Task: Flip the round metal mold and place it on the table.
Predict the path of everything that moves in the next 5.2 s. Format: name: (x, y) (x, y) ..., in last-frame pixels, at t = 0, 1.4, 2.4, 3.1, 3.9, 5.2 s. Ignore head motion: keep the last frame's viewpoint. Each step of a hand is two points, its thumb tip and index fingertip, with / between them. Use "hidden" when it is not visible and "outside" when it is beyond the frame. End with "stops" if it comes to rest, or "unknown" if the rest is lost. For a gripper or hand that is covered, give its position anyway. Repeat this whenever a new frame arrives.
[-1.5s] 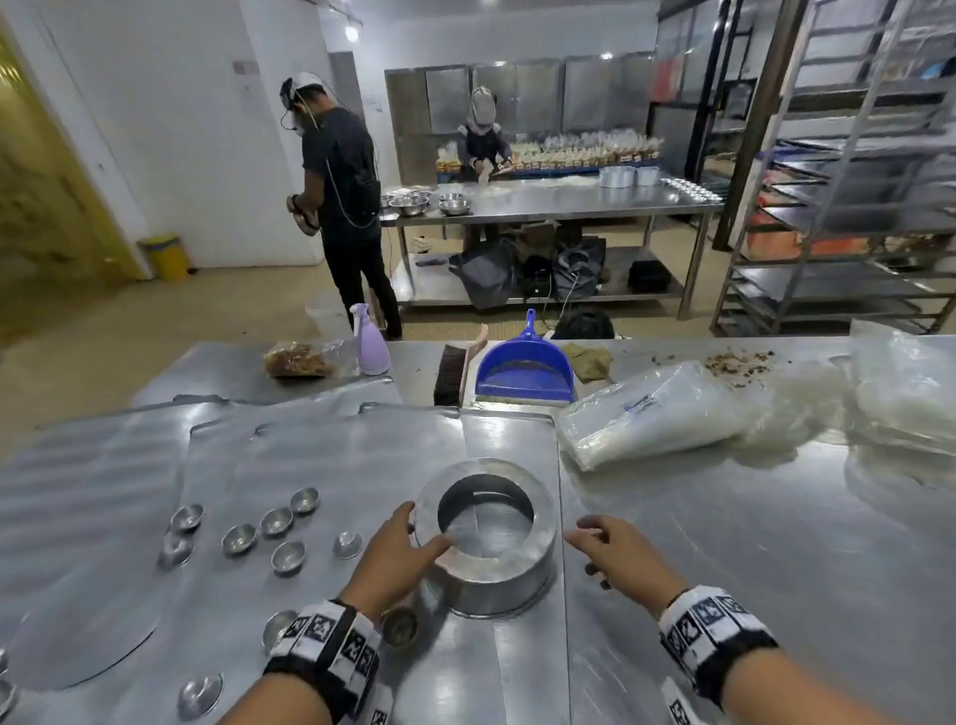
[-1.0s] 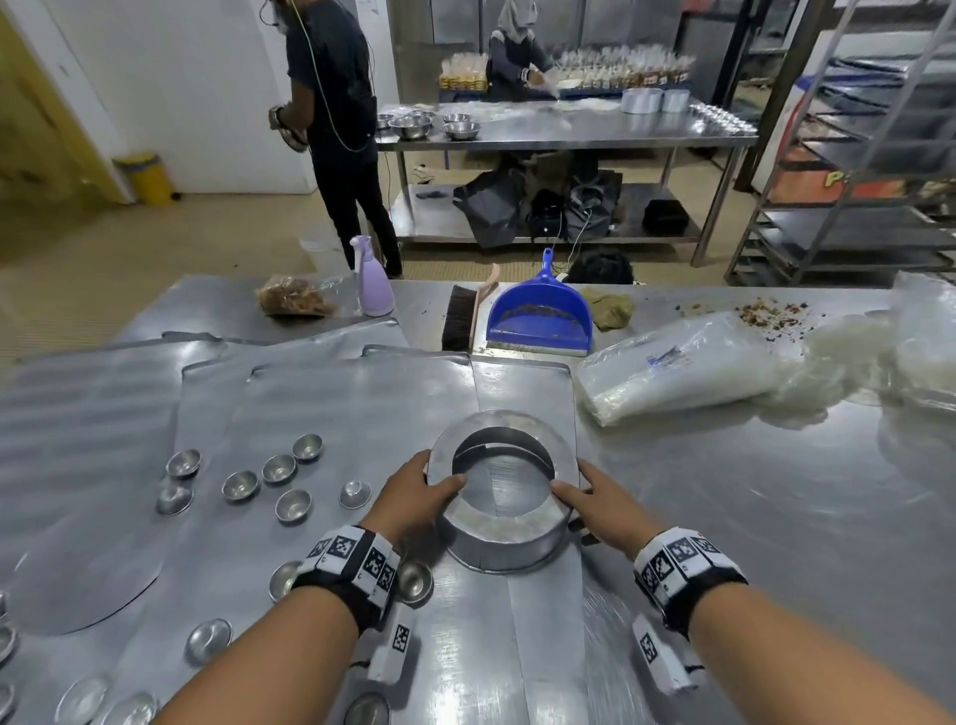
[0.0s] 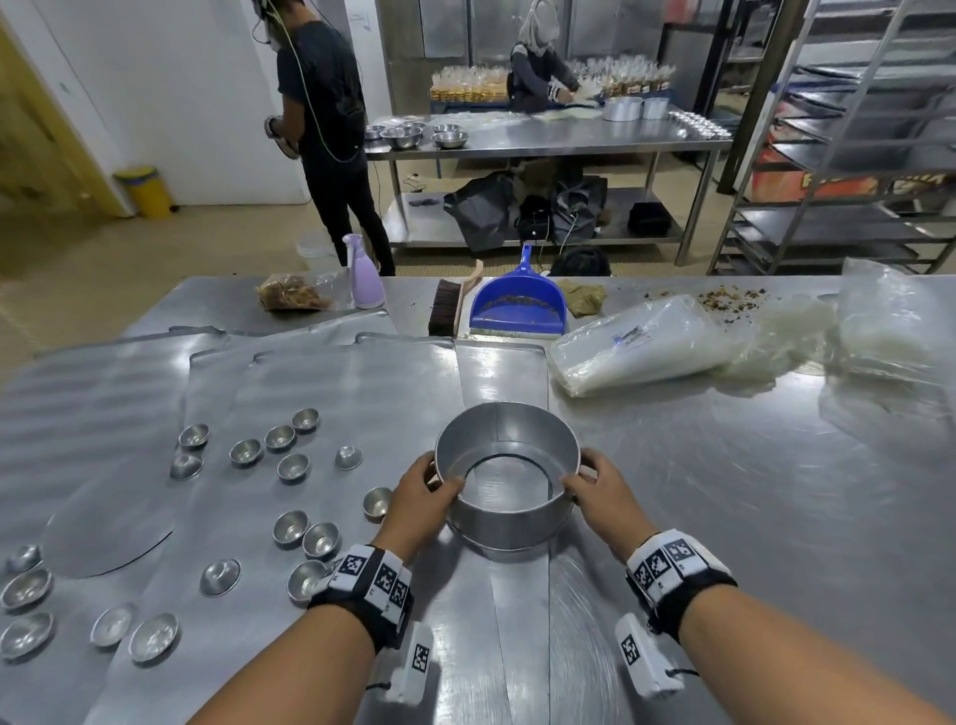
flat round metal disc: (108, 525) (108, 525) (108, 525) (115, 513) (84, 484) (481, 414)
left hand: (461, 479)/(460, 459) (347, 559)/(343, 562) (37, 543)/(32, 534) (25, 537)/(27, 534) outside (414, 413)/(413, 377)
right hand: (563, 481)/(564, 456) (421, 537)/(427, 528) (125, 540)/(146, 525) (140, 542)/(147, 533) (135, 472)/(138, 478) (535, 420)/(546, 407)

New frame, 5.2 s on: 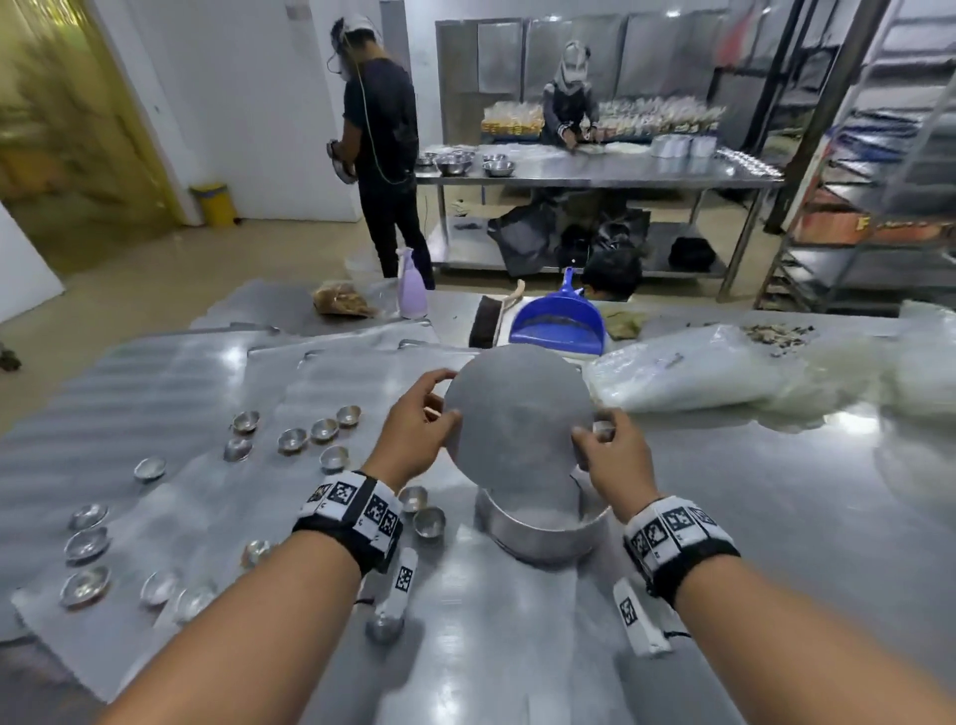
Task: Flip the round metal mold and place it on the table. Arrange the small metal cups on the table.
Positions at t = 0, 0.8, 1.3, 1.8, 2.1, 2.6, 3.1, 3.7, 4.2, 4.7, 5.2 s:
round metal mold: (544, 523) (536, 495) (552, 498) (699, 509) (711, 493) (719, 470) stops
flat round metal disc: (520, 420) (541, 480) (561, 499) (706, 510) (716, 494) (725, 472) stops
small metal cup: hidden hidden (349, 562) (349, 562) (349, 562) (349, 562) (349, 562) (336, 566) (344, 553) (506, 551) (720, 584)
small metal cup: (429, 523) (429, 523) (429, 523) (429, 523) (429, 523) (429, 523) (429, 523) (430, 523) (424, 547) (562, 554) (772, 584)
left hand: (458, 410)/(461, 376) (502, 464)/(507, 444) (513, 469)/(512, 451) (677, 504)/(663, 474) (696, 486)/(690, 456) (710, 468)/(670, 449) (566, 507)/(552, 502) (359, 584)/(331, 531) (366, 567)/(350, 544) (518, 574)/(512, 535) (720, 604)/(703, 572)
right hand: (575, 429)/(586, 417) (612, 487)/(616, 456) (633, 491)/(624, 476) (787, 540)/(780, 499) (794, 515)/(800, 488) (814, 475)/(812, 473) (644, 477)/(639, 478) (414, 544)/(439, 497) (416, 558)/(428, 554) (549, 567)/(561, 540) (755, 599)/(749, 566)

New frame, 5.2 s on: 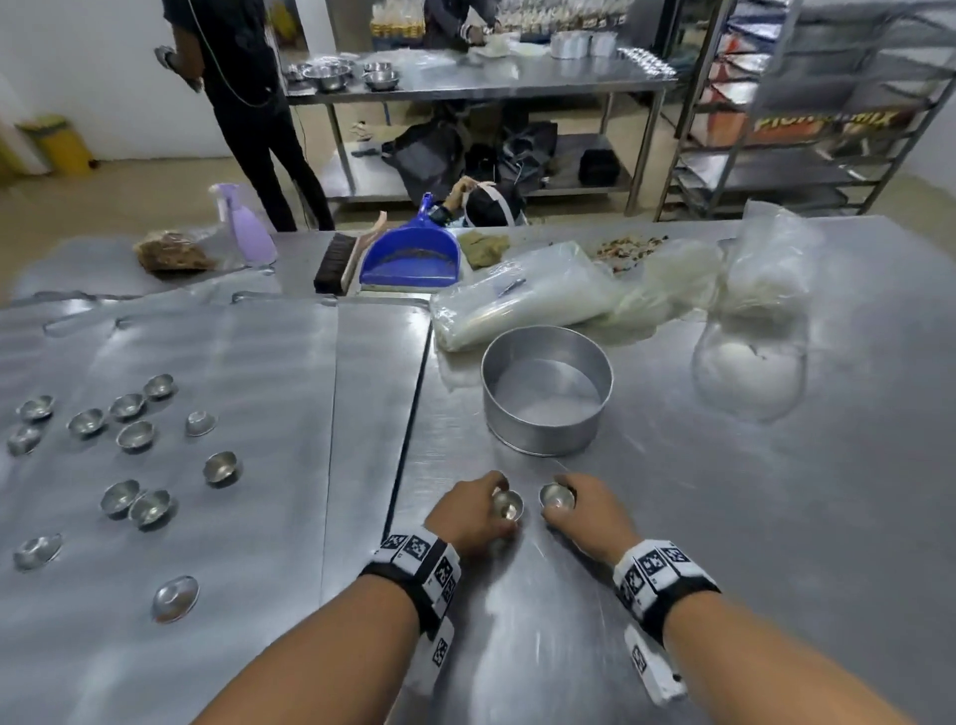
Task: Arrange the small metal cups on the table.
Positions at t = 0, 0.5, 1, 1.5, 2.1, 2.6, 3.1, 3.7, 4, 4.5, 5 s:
small metal cup: (506, 505) (561, 469) (563, 466) stops
small metal cup: (557, 496) (596, 470) (598, 466) (602, 465) stops
small metal cup: outside outside outside outside outside outside outside (49, 598) (62, 601) (220, 539) (445, 511)
small metal cup: (175, 598) (175, 598) (175, 598) (175, 598) (175, 598) (175, 597) (154, 573) (124, 580) (136, 580) (291, 528) (501, 511)
left hand: (514, 521)/(507, 494) (582, 477)/(574, 458) (581, 480)/(571, 453) (574, 485)/(560, 453) (287, 522)/(278, 520) (18, 601)/outside outside (71, 606)/(63, 570) (82, 612)/(71, 570) (239, 554)/(235, 522) (457, 534)/(454, 489)
right hand: (545, 511)/(552, 480) (597, 484)/(595, 460) (600, 480)/(597, 454) (602, 472)/(618, 442) (345, 495)/(346, 483) (157, 620)/(169, 569) (137, 586)/(141, 567) (118, 609)/(130, 573) (115, 610)/(144, 550) (278, 553)/(293, 507) (490, 534)/(500, 489)

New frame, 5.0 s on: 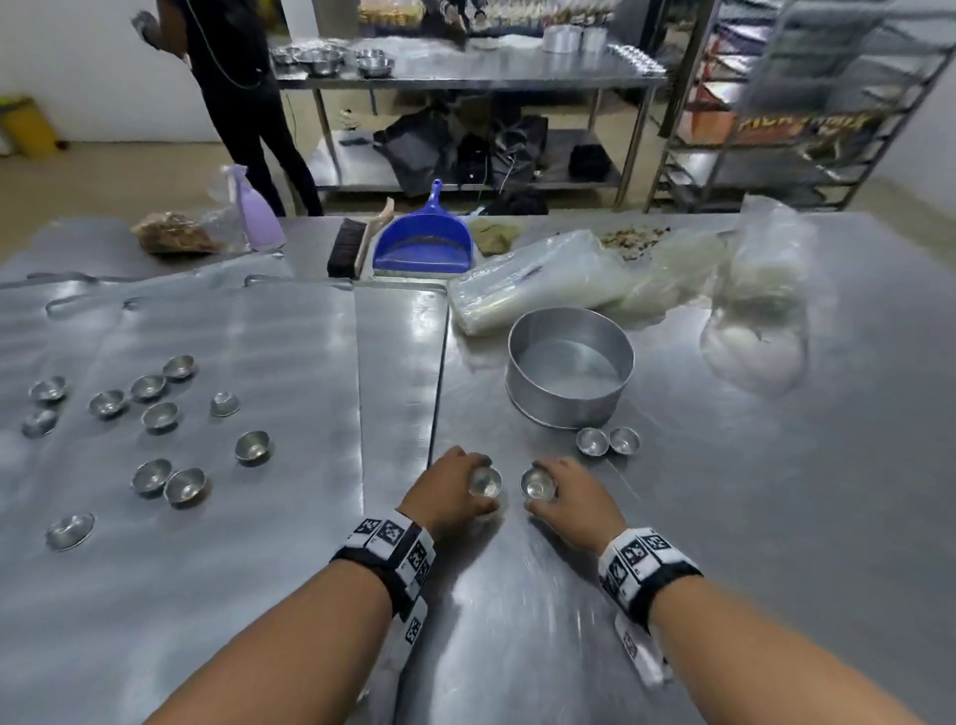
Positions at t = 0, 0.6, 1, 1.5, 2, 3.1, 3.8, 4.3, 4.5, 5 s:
small metal cup: (485, 483) (518, 468) (521, 449) (522, 448) (529, 441) hidden (528, 439) stops
small metal cup: (538, 483) (552, 472) (554, 453) (555, 450) (563, 443) hidden (562, 440) stops
small metal cup: (185, 486) (185, 486) (185, 486) (185, 486) (185, 486) (185, 486) (189, 486) (193, 493) (214, 498) (402, 489)
small metal cup: (252, 447) (252, 447) (252, 447) (252, 447) (252, 447) (252, 447) (254, 446) (262, 461) (281, 475) (447, 484)
left hand: (498, 504)/(490, 463) (527, 485)/(515, 461) (528, 461)/(518, 440) (533, 457)/(520, 429) (542, 449)/(531, 436) (475, 445)/(464, 432) (190, 493)/(185, 483) (205, 497)/(202, 504) (223, 503)/(212, 487) (420, 501)/(408, 471)
right hand: (527, 505)/(533, 463) (549, 491)/(551, 456) (548, 466)/(552, 442) (551, 452)/(566, 434) (555, 449)/(566, 435) (490, 443)/(504, 430) (248, 463)/(249, 437) (259, 479)/(259, 477) (270, 493)/(274, 451) (431, 504)/(440, 464)

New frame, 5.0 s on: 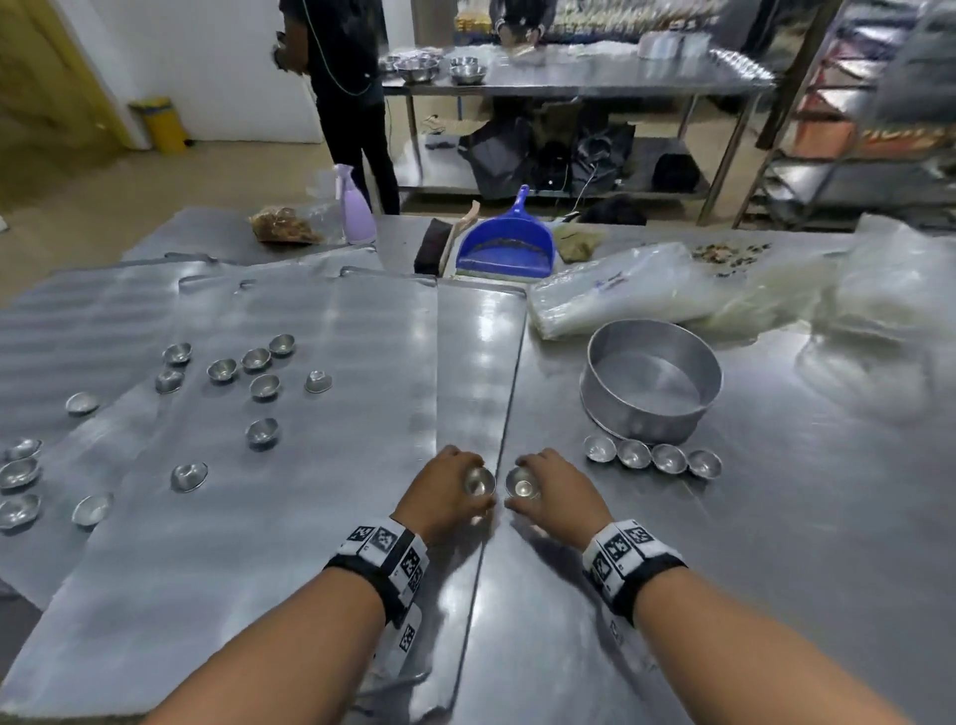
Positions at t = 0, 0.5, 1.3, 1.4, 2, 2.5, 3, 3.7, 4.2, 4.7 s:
small metal cup: (478, 481) (646, 530) (677, 500) (680, 497) stops
small metal cup: (521, 483) (703, 542) (715, 507) (715, 505) (717, 498) stops
left hand: (495, 495)/(485, 464) (668, 546)/(659, 509) (699, 515)/(688, 502) (700, 513)/(700, 498) (722, 501)/(707, 489) (711, 508)/(699, 483) (550, 481)/(532, 473) (190, 503)/(175, 484) (199, 484)/(195, 466) (194, 481)/(181, 461)
right hand: (505, 500)/(515, 462) (695, 559)/(700, 517) (720, 520)/(724, 497) (721, 518)/(722, 495) (723, 510)/(722, 487) (724, 508)/(730, 479) (584, 461)/(585, 454) (273, 458)/(281, 436) (258, 448)/(265, 412) (258, 451)/(266, 422)

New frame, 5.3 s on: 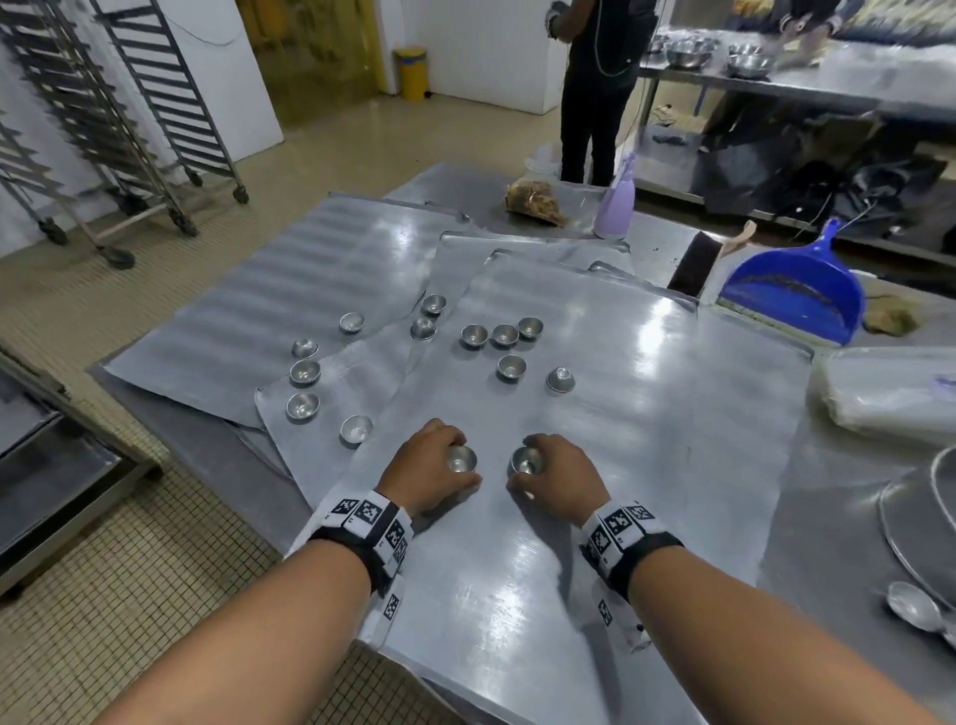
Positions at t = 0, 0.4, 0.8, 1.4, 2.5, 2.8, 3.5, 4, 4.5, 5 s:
small metal cup: (460, 459) (631, 501) (842, 631) (939, 706) outside outside outside hidden hidden hidden
small metal cup: (526, 462) (695, 523) (925, 679) outside outside outside outside hidden hidden hidden
left hand: (481, 478)/(465, 445) (647, 530)/(638, 484) (857, 667)/(843, 604) outside/(915, 654) (952, 686)/(934, 662) (944, 681)/(928, 632) (672, 553)/(644, 522) (401, 431)/(393, 420) (311, 420)/(298, 390) (319, 411)/(304, 382)
right hand: (513, 475)/(525, 442) (672, 536)/(685, 496) (883, 688)/(904, 635) outside outside outside (725, 538)/(725, 504) (484, 445)/(491, 426) (350, 428)/(362, 400) (341, 422)/(350, 410)

